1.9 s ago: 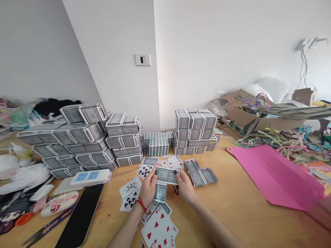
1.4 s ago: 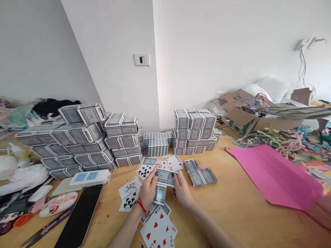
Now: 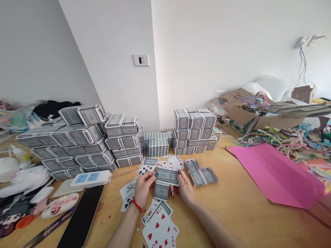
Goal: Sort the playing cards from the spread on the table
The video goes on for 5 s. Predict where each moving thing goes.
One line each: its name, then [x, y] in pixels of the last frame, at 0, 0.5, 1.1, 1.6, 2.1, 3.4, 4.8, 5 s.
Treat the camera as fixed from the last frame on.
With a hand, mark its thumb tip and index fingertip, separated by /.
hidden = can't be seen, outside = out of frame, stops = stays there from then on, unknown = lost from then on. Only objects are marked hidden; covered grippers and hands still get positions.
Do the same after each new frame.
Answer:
woven playing card assembly: [165, 181] [166, 184] [164, 184] [163, 184] [163, 184] [152, 178] stops
left hand: [157, 176]/[157, 174] [159, 177]/[159, 180] [158, 177]/[158, 172] [156, 177]/[157, 173] [155, 177]/[158, 174] [146, 172]/[144, 169] [148, 173]/[146, 171] [148, 173]/[147, 170]
right hand: [179, 172]/[174, 178] [175, 174]/[173, 177] [173, 175]/[172, 180] [170, 177]/[169, 180] [170, 177]/[169, 180] [174, 183]/[177, 167] [176, 175]/[175, 168] [176, 176]/[175, 168]

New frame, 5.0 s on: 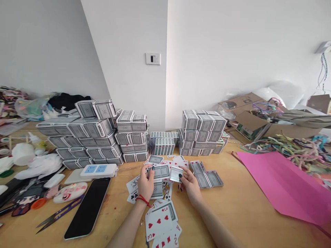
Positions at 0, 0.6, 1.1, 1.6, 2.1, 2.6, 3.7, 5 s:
woven playing card assembly: [158, 177] [160, 179] [159, 179] [160, 180] [160, 181] [162, 181] [164, 182] [163, 176]
left hand: [153, 170]/[152, 168] [155, 171]/[154, 168] [154, 171]/[154, 168] [155, 171]/[155, 167] [155, 172]/[155, 168] [155, 172]/[156, 168] [158, 173]/[158, 168] [156, 171]/[157, 173]

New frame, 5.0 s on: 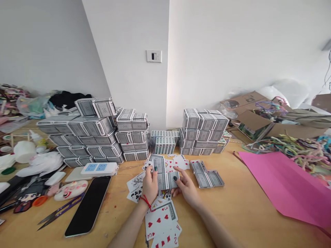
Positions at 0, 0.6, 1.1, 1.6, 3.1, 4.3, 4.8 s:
woven playing card assembly: [163, 175] [165, 179] [163, 174] [155, 162] [155, 166] stops
three of hearts card: [158, 221] [158, 221] [158, 221] [157, 223] [173, 179] [177, 172] [177, 174]
left hand: [156, 171]/[157, 172] [157, 172]/[156, 176] [156, 169]/[157, 171] [153, 167]/[150, 165] [150, 167]/[149, 164] [154, 167]/[152, 162] [152, 167]/[148, 161]
right hand: [176, 178]/[175, 170] [175, 180]/[174, 176] [173, 180]/[177, 167] [168, 236]/[161, 206] [178, 180]/[177, 187] [178, 179]/[181, 179] [176, 181]/[180, 169]

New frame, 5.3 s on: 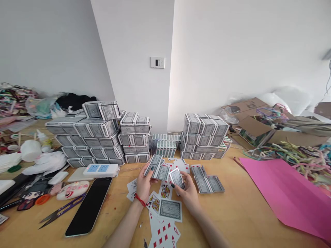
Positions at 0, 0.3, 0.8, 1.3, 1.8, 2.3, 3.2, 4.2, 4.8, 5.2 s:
woven playing card assembly: [158, 169] [158, 168] [157, 169] [156, 169] [157, 171] [159, 172] [161, 175] [164, 176] [162, 171] [163, 174]
three of hearts card: [177, 178] [177, 179] [177, 180] [177, 182] [175, 185] [175, 186] [175, 189] [176, 190] [177, 179] [179, 181]
left hand: [153, 170]/[150, 163] [153, 170]/[149, 163] [152, 170]/[148, 164] [153, 170]/[147, 163] [153, 170]/[148, 163] [154, 171]/[149, 163] [156, 173]/[154, 164] [159, 174]/[156, 165] [159, 175]/[157, 169] [162, 178]/[162, 172]
right hand: [175, 184]/[179, 173] [175, 184]/[179, 173] [175, 185]/[179, 173] [176, 188]/[177, 174] [174, 192]/[173, 176] [175, 194]/[173, 176] [173, 196]/[172, 177] [173, 197]/[173, 176] [179, 180]/[178, 181] [180, 180]/[180, 184]

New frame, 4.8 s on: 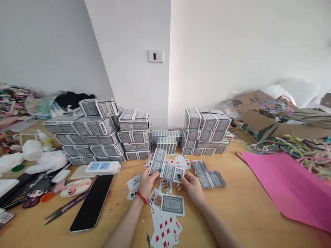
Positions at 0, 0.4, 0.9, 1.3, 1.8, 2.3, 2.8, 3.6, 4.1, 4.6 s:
woven playing card assembly: [162, 167] [164, 171] [164, 171] [164, 172] [164, 173] [164, 173] [165, 174] stops
left hand: [160, 171]/[158, 165] [163, 175]/[163, 168] [163, 175]/[164, 169] [164, 175]/[164, 168] [166, 175]/[164, 166] [166, 176]/[162, 166] [166, 176]/[162, 166] [166, 176]/[161, 166] [166, 178]/[167, 171] [168, 179]/[168, 171]
right hand: [180, 176]/[179, 177] [181, 176]/[181, 180] [180, 177]/[181, 181] [180, 177]/[179, 180] [177, 177]/[180, 182] [177, 177]/[178, 180] [178, 177]/[179, 182] stops

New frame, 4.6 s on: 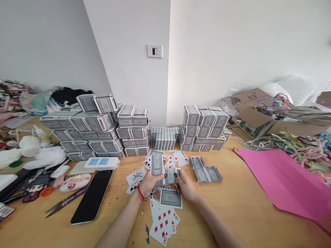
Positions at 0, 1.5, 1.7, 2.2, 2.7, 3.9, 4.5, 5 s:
woven playing card assembly: [163, 172] [161, 166] [163, 169] [165, 172] [165, 172] [162, 167] [154, 161] [155, 160]
gray-backed playing card: [171, 198] [171, 198] [171, 198] [171, 198] [171, 198] [171, 198] [166, 188] [169, 177]
left hand: [166, 174]/[167, 166] [165, 169]/[164, 163] [167, 173]/[168, 167] [170, 177]/[170, 170] [168, 176]/[168, 171] [166, 170]/[167, 166] [153, 164]/[154, 163] [153, 164]/[154, 163]
right hand: [176, 174]/[177, 179] [179, 176]/[177, 165] [175, 177]/[177, 165] [177, 174]/[177, 168] [177, 174]/[178, 174] [177, 172]/[174, 179] [167, 199]/[167, 180] [171, 183]/[171, 185]

